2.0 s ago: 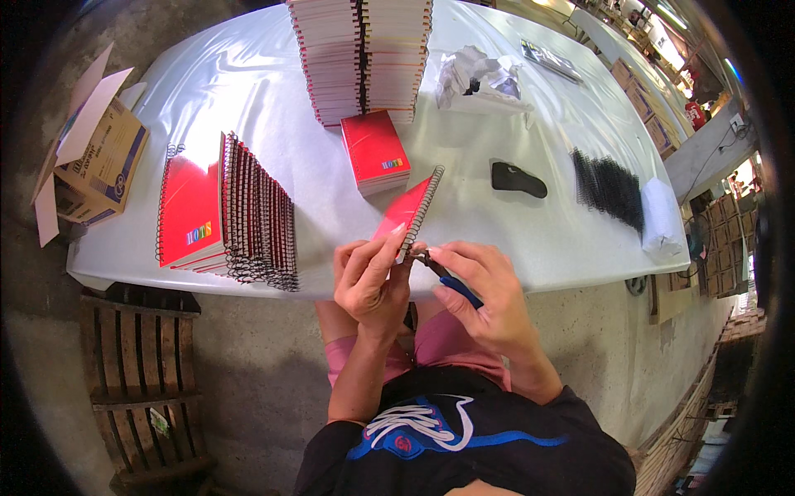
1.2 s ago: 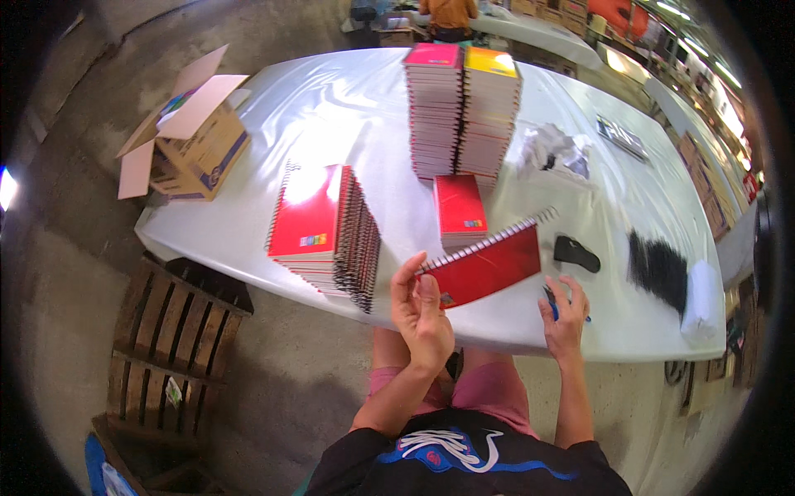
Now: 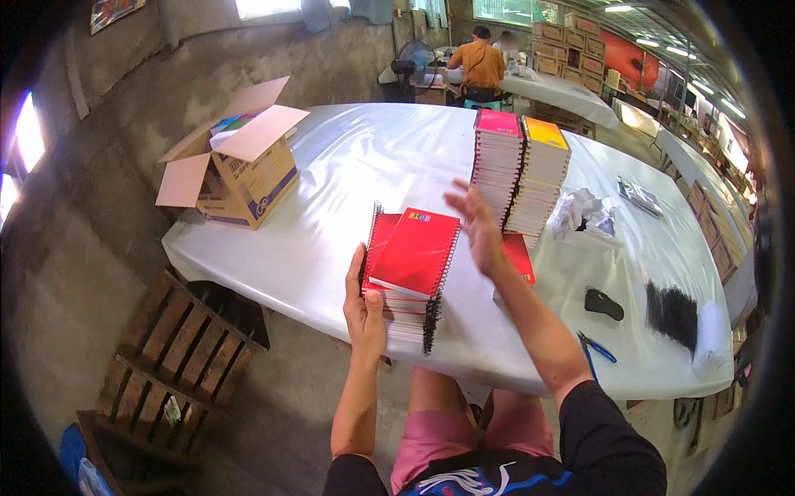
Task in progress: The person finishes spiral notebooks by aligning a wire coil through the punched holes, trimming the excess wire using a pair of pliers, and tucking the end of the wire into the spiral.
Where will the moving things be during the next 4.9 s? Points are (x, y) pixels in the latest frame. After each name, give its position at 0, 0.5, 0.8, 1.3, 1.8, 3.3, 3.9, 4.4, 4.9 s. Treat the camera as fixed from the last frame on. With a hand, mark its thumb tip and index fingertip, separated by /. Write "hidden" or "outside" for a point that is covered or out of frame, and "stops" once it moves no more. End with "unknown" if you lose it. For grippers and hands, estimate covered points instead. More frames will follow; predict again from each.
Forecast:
red spiral notebook: (415, 250) (398, 248) stops
red spiral notebook: (518, 258) (518, 258) (518, 258) (518, 258) (543, 250) (507, 339) (513, 344) (514, 347) (522, 349)
black wire coil: hidden hidden hidden hidden hidden (590, 331) (559, 350) (553, 355) (566, 363)
left hand: (362, 292)/(356, 253) (360, 293)/(358, 249) (350, 305)/(346, 255) (321, 339)/(307, 287) (518, 415)/(515, 377) (533, 344)/(519, 336) (543, 353)/(528, 337) (530, 357)/(519, 335) (532, 358)/(513, 344)
right hand: (462, 190)/(445, 179) (430, 194)/(406, 209) (454, 200)/(418, 204) (456, 227)/(468, 212) (534, 266)/(543, 263) (589, 330)/(587, 319) (552, 353)/(547, 348) (543, 368)/(547, 340) (576, 333)/(563, 324)

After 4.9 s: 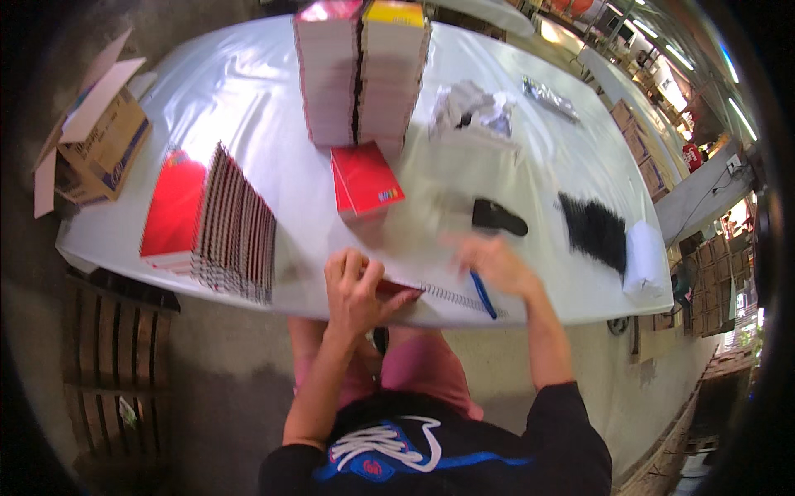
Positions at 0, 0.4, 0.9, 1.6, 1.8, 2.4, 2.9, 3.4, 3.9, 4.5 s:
red spiral notebook: (386, 285) (393, 288) (396, 285) (383, 282) (390, 286) (396, 281) (391, 281) (375, 245) (368, 244) (358, 240)
blue-handled pliers: (481, 289) (481, 289) (481, 289) (481, 289) (481, 289) (481, 289) (481, 289) (444, 306) (388, 303) (389, 314)
black rubber pad: (498, 217) (494, 210) (510, 267) (457, 295) (445, 289) (405, 255) (491, 226) stops
black wire coil: (452, 296) (455, 301) (464, 302) (440, 307) (424, 293) (408, 279) (407, 276) (385, 245) (382, 243) (379, 234)
left hand: (408, 291)/(377, 277) (414, 295)/(378, 280) (413, 290)/(381, 273) (414, 300)/(375, 269) (408, 293)/(367, 261) (409, 289)/(358, 253) (377, 268)/(364, 263) (373, 275)/(357, 255) (355, 281)/(353, 259) (354, 276)/(341, 260)
right hand: (464, 258)/(445, 246) (505, 225)/(498, 202) (492, 280)/(489, 266) (444, 284)/(436, 272) (433, 274)/(419, 265) (403, 261)/(385, 248) (503, 253)/(510, 221) (434, 321)/(439, 283) (386, 332)/(382, 295) (408, 327)/(394, 301)

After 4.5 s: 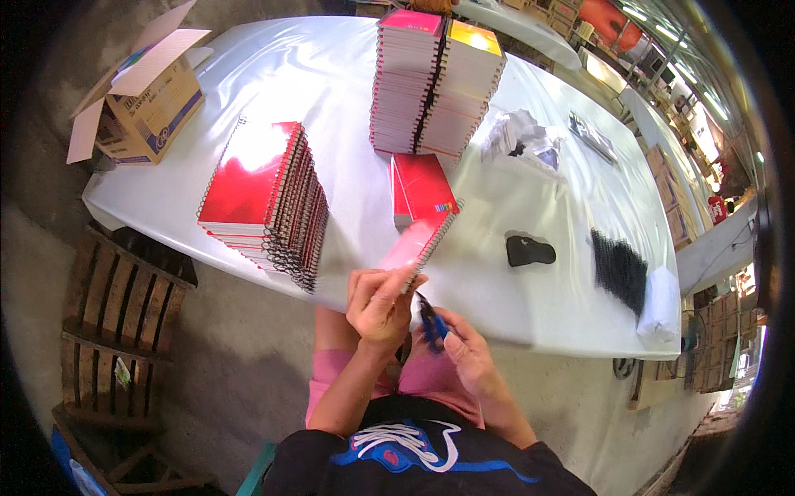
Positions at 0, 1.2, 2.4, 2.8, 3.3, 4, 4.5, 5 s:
red spiral notebook: (417, 244) (251, 165) (243, 169) stops
red spiral notebook: (422, 186) (422, 186) (428, 254) (403, 275) (414, 275) (410, 270) (417, 277) (418, 281)
blue-handled pliers: (430, 320) (517, 280) stops
black rubber pad: (529, 250) (529, 250) (529, 250) (529, 250) (529, 250) (529, 250) (529, 250) (451, 286)
black wire coil: (435, 242) (225, 157) hidden hidden (214, 162) stops
black wire coil: hidden hidden hidden hidden hidden (466, 278) (475, 303) (480, 310)
left hand: (405, 278)/(399, 260) (236, 197)/(218, 174) (414, 257)/(418, 246) (411, 281)/(404, 271) (448, 281)/(427, 265) (445, 285)/(424, 257) (438, 290)/(423, 259) (444, 298)/(419, 271)
right hand: (449, 334)/(437, 307) (288, 134)/(310, 89) (431, 290)/(453, 261) (593, 264)/(599, 249) (541, 269)/(536, 241) (457, 282)/(455, 275) (509, 268)/(498, 250) (480, 296)/(474, 289)

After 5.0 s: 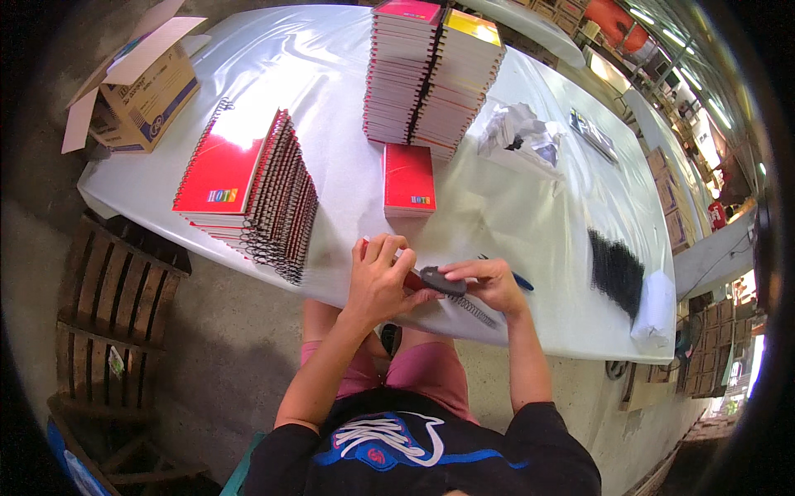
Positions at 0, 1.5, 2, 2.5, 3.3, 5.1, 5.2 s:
red spiral notebook: (407, 275) (418, 281) (424, 256) (433, 239) (415, 248) (224, 157) (224, 157)
blue-handled pliers: (518, 278) (518, 278) (518, 278) (460, 295) (494, 290) (515, 288) (515, 288)
black rubber pad: (441, 281) (430, 266) (538, 242) stops
black wire coil: (470, 308) (435, 280) (430, 245) (437, 241) (423, 228) (274, 158) (274, 158)
left hand: (434, 294)/(408, 265) (430, 287)/(387, 241) (407, 258)/(398, 249) (419, 267)/(415, 246) (377, 254)/(335, 219) (187, 237)/(154, 193) (185, 246)/(146, 201)
right hand: (471, 293)/(465, 285) (440, 266)/(418, 251) (506, 285)/(522, 256) (448, 325)/(459, 284) (476, 307)/(497, 277) (338, 110)/(352, 86) (360, 113)/(379, 87)

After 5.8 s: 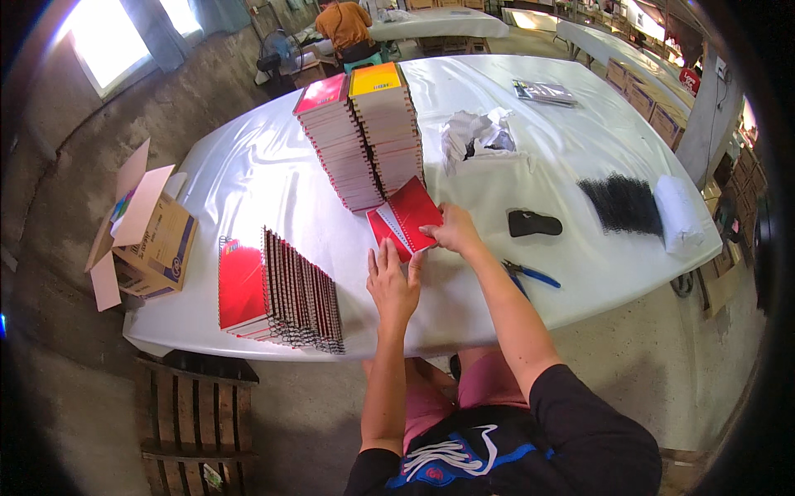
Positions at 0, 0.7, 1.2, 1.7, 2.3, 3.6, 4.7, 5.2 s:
red spiral notebook: (416, 213) (428, 306) (428, 305) (422, 310) (427, 311) (423, 311) (438, 313) (429, 284)
black rubber pad: (534, 223) (534, 223) (534, 223) (534, 223) (534, 223) (460, 304) (417, 289) (526, 230)
black wire coil: hidden (591, 193) (544, 197) (474, 293) (472, 302) (498, 316) (447, 307) (435, 278)
left hand: (418, 258)/(389, 240) (407, 308)/(412, 302) (458, 296)/(424, 295) (458, 305)/(426, 301) (456, 314)/(426, 302) (456, 316)/(421, 304) (452, 315)/(400, 295) (422, 298)/(412, 291)
right hand: (421, 229)/(434, 217) (597, 205)/(597, 192) (553, 218)/(539, 193) (477, 294)/(466, 290) (474, 304)/(459, 293) (480, 296)/(459, 297) (446, 283)/(424, 280) (517, 300)/(523, 270)

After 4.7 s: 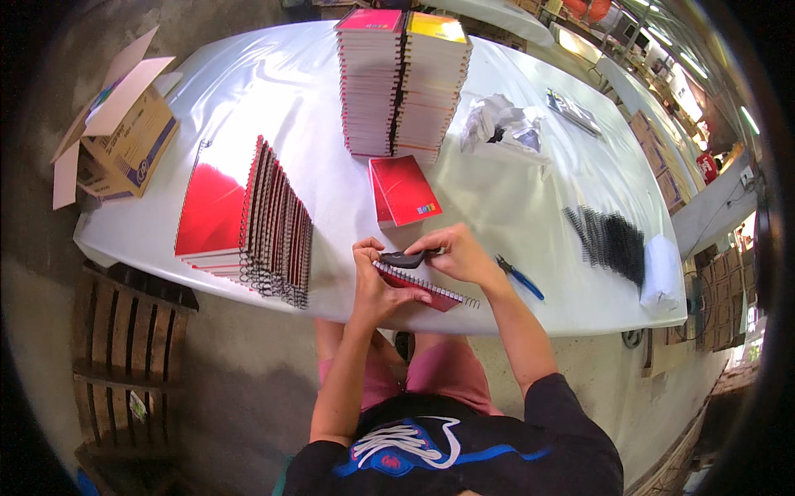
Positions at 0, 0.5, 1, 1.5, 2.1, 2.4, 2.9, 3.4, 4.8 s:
red spiral notebook: (420, 289) (422, 258) (416, 246) (411, 246) (413, 288) (235, 175) (236, 190) (221, 191) (203, 197)
red spiral notebook: (404, 190) (404, 190) (404, 190) (404, 190) (404, 190) (404, 190) (404, 190) (404, 190) (411, 286)
blue-handled pliers: (515, 275) (501, 281) (445, 299) (429, 314) (520, 295) stops
black rubber pad: (406, 258) (531, 232) stops
black wire coil: (427, 284) (426, 251) (424, 246) (421, 242) (414, 276) (192, 160) (202, 183) (189, 187) (178, 193)
left hand: (429, 294)/(379, 258) (407, 268)/(398, 258) (409, 277)/(403, 257) (397, 277)/(391, 256) (327, 327)/(298, 284) (179, 242)/(161, 237) (168, 239)/(190, 198) (169, 266)/(180, 206) (441, 290)/(414, 275)
right hand: (432, 259)/(411, 249) (494, 296)/(509, 269) (436, 318)/(441, 286) (441, 325)/(432, 296) (447, 303)/(466, 234) (250, 135)/(246, 92) (244, 131)/(237, 129) (242, 123)/(235, 126) (600, 231)/(596, 211)

